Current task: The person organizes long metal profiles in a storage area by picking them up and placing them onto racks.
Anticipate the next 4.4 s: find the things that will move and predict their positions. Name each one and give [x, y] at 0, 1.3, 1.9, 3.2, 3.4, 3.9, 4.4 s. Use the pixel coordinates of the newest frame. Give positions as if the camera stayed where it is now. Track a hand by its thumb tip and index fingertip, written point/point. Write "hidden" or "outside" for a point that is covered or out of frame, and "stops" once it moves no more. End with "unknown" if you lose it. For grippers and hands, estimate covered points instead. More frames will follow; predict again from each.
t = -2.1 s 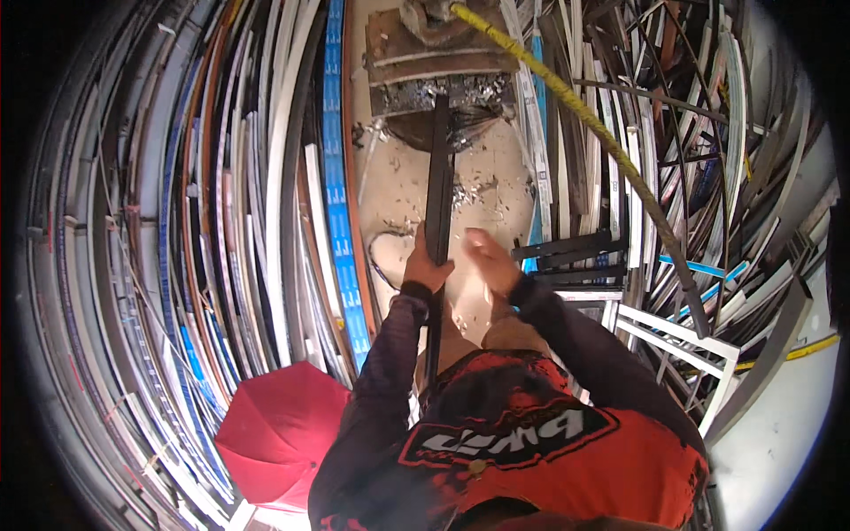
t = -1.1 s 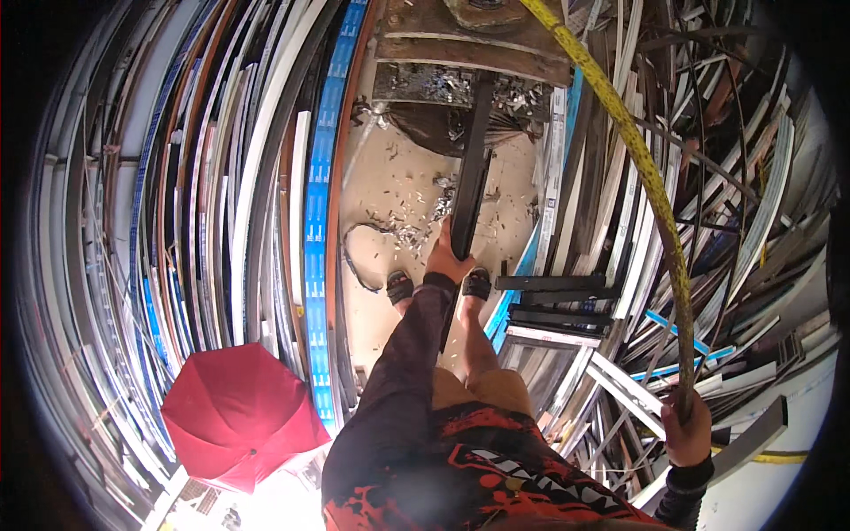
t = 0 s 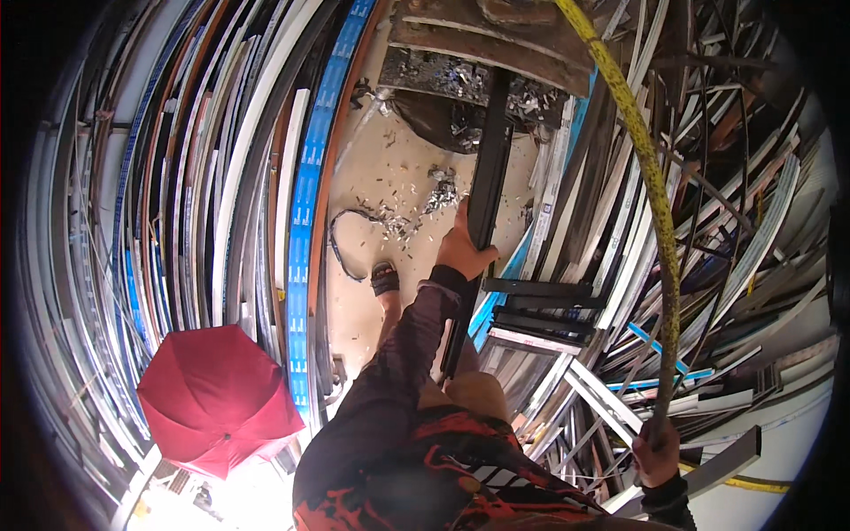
long yellow press lever: [651, 173] [664, 189] [582, 165] [687, 264] [687, 264] [687, 264] [653, 257]
bundle of black metal profiles: [481, 219] [466, 228] [484, 219] [476, 259] [476, 252] [492, 237] [480, 222]
left hand: [491, 249]/[462, 196] [478, 248]/[448, 198] [483, 240]/[456, 191] [451, 286]/[474, 273] [481, 294]/[455, 239] [500, 273]/[473, 218] [489, 252]/[464, 198]
right hand: [636, 438]/[638, 435] [643, 437]/[648, 451] [558, 318]/[565, 308] [472, 232]/[467, 231] [464, 224]/[471, 220] [483, 219]/[517, 199] [630, 446]/[635, 441]

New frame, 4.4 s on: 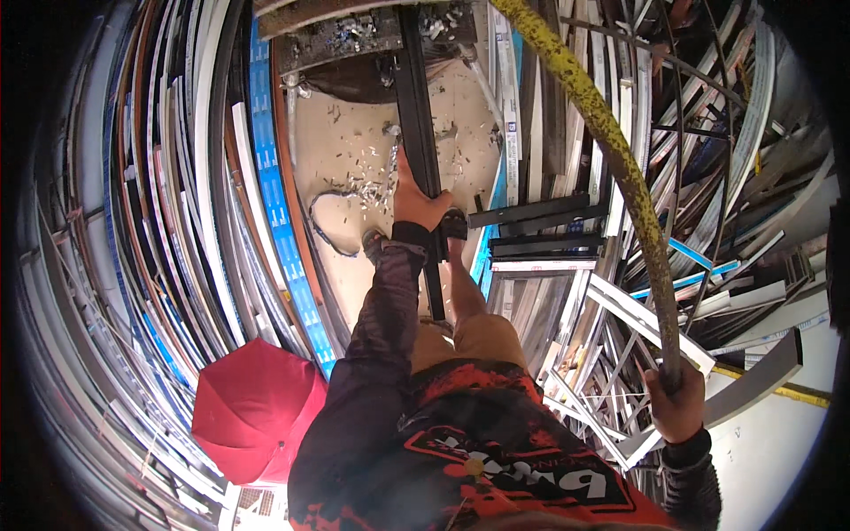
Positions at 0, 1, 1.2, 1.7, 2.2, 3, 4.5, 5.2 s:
long yellow press lever: [614, 146] [594, 105] [640, 197] [640, 197] [640, 197] [640, 197] [618, 115] [513, 76]
bundle of black metal profiles: [422, 166] [369, 208] [323, 268] [275, 359] [256, 373] [348, 269] [410, 164] [421, 154]
left hand: [443, 193]/[398, 148] [389, 255]/[345, 200] [349, 342]/[301, 280] [255, 378]/[233, 336] [221, 467]/[165, 465] [368, 351]/[328, 301] [429, 198]/[385, 159] [441, 185]/[396, 144]
right hand: [648, 375]/[654, 368] [662, 373]/[686, 363] [487, 389]/[509, 345] [263, 361]/[246, 337] [250, 322]/[226, 298] [340, 230]/[337, 228] [661, 363]/[665, 363] [549, 215]/[557, 211]

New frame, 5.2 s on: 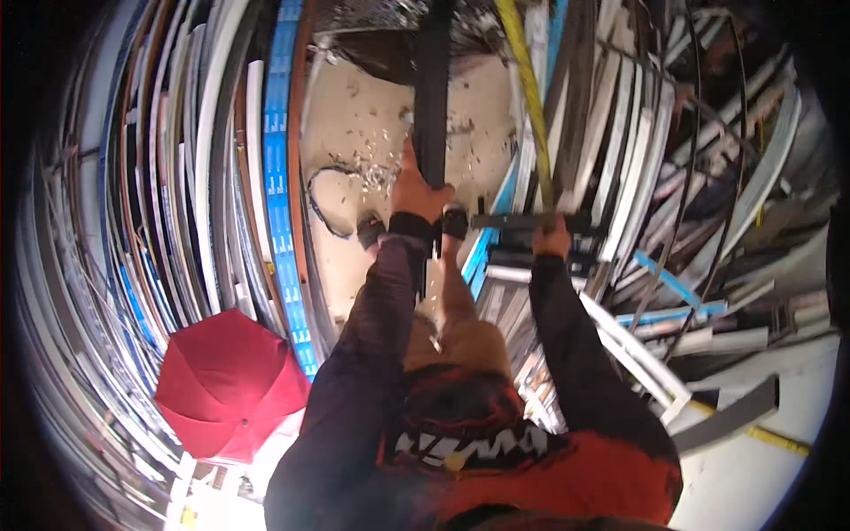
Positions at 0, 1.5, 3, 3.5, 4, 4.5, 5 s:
long yellow press lever: [527, 80] [533, 86] [651, 163] [632, 156] [621, 150] [513, 110] [632, 105]
bundle of black metal profiles: [429, 146] [392, 147] [445, 173] [446, 155] [451, 149] [443, 154] [394, 218]
left hand: [446, 180]/[405, 133] [408, 186]/[369, 139] [461, 218]/[418, 165] [461, 195]/[420, 144] [466, 190]/[424, 140] [465, 183]/[422, 134] [397, 269]/[361, 205]
right hand: [547, 223]/[554, 220] [532, 254]/[537, 246] [468, 242]/[496, 187] [638, 408]/[647, 397] [636, 400]/[650, 391] [561, 273]/[570, 271] [664, 367]/[693, 348]

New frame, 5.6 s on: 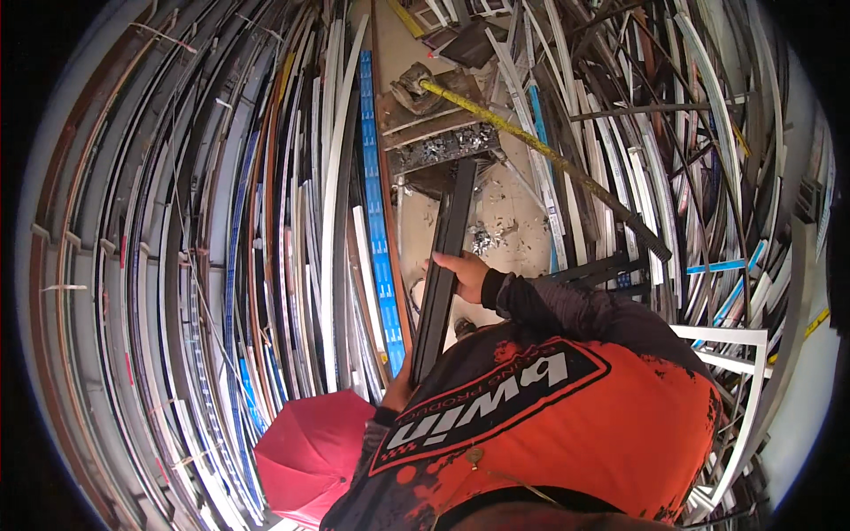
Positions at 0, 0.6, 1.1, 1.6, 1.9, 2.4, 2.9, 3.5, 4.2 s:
long yellow press lever: [555, 157] [541, 125] [541, 136] [537, 158] [519, 169] [565, 142] [555, 149] [544, 174] [547, 150]
bundle of black metal profiles: [441, 279] [449, 240] [469, 215] [461, 205] [469, 202] [445, 222] [443, 213] [442, 212] [420, 279]
left hand: [429, 378]/[410, 342] [456, 264]/[430, 235] [485, 241]/[456, 223] [476, 222]/[448, 201] [477, 219]/[449, 196] [461, 243]/[432, 221] [456, 225]/[429, 203] [454, 225]/[426, 205] [430, 334]/[401, 296]
right hand: [435, 259]/[430, 262] [615, 226]/[627, 198] [634, 236]/[640, 230] [643, 261]/[649, 248] [582, 254]/[585, 245] [641, 233]/[646, 232] [616, 254]/[619, 256] [578, 260]/[584, 257] [453, 295]/[449, 269]

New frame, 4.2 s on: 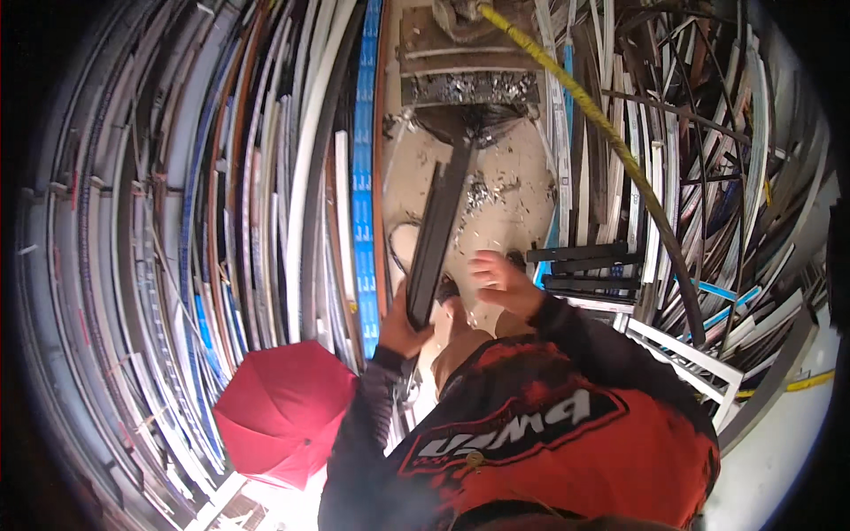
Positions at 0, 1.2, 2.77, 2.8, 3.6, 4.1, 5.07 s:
long yellow press lever: [614, 139] [614, 139] [552, 134] [544, 131] [622, 129] [616, 118] [641, 128]
bundle of black metal profiles: [430, 259] [444, 233] [503, 185] [507, 184] [507, 185] [507, 194] [529, 342]
left hand: [435, 327]/[404, 277] [452, 268]/[428, 220] [516, 197]/[482, 166] [520, 193]/[486, 161] [520, 194]/[491, 163] [537, 202]/[497, 180] [464, 385]/[512, 346]
right hand: [481, 297]/[475, 259] [515, 286]/[539, 246] [637, 296]/[639, 285] [620, 280]/[623, 272] [703, 273]/[707, 264] [708, 267]/[724, 247] [546, 348]/[537, 332]

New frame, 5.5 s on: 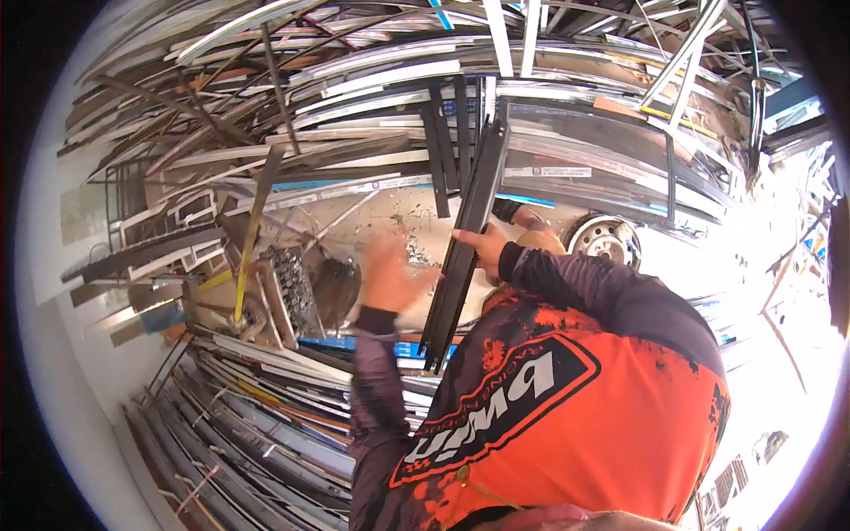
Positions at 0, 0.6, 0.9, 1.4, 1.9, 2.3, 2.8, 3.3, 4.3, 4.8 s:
long yellow press lever: [254, 226] [246, 233] [233, 228] [252, 198] hidden hidden hidden hidden [309, 387] [328, 394]
bundle of black metal profiles: [467, 239] [500, 150] [491, 144] [494, 131] stops
black metal profile: [434, 159] [434, 159] [434, 159] [439, 155] [442, 150] [451, 139] [444, 152] [428, 140] stops
black metal profile: [445, 139] [445, 139] [445, 139] [450, 136] [454, 134] [456, 122] [454, 136] [462, 135] [412, 222] [369, 273]
left hand: [420, 265]/[391, 225] [218, 152]/[234, 164] [205, 150]/[215, 163] [230, 117]/[239, 129] unknown
right hand: [457, 231]/[460, 227] [482, 147]/[502, 143] [476, 140]/[498, 136] [428, 156]/[456, 137] [434, 145]/[460, 137] [441, 133]/[461, 130] [438, 138]/[462, 134] [450, 128]/[464, 127] [408, 228]/[430, 227] [355, 280]/[375, 273]

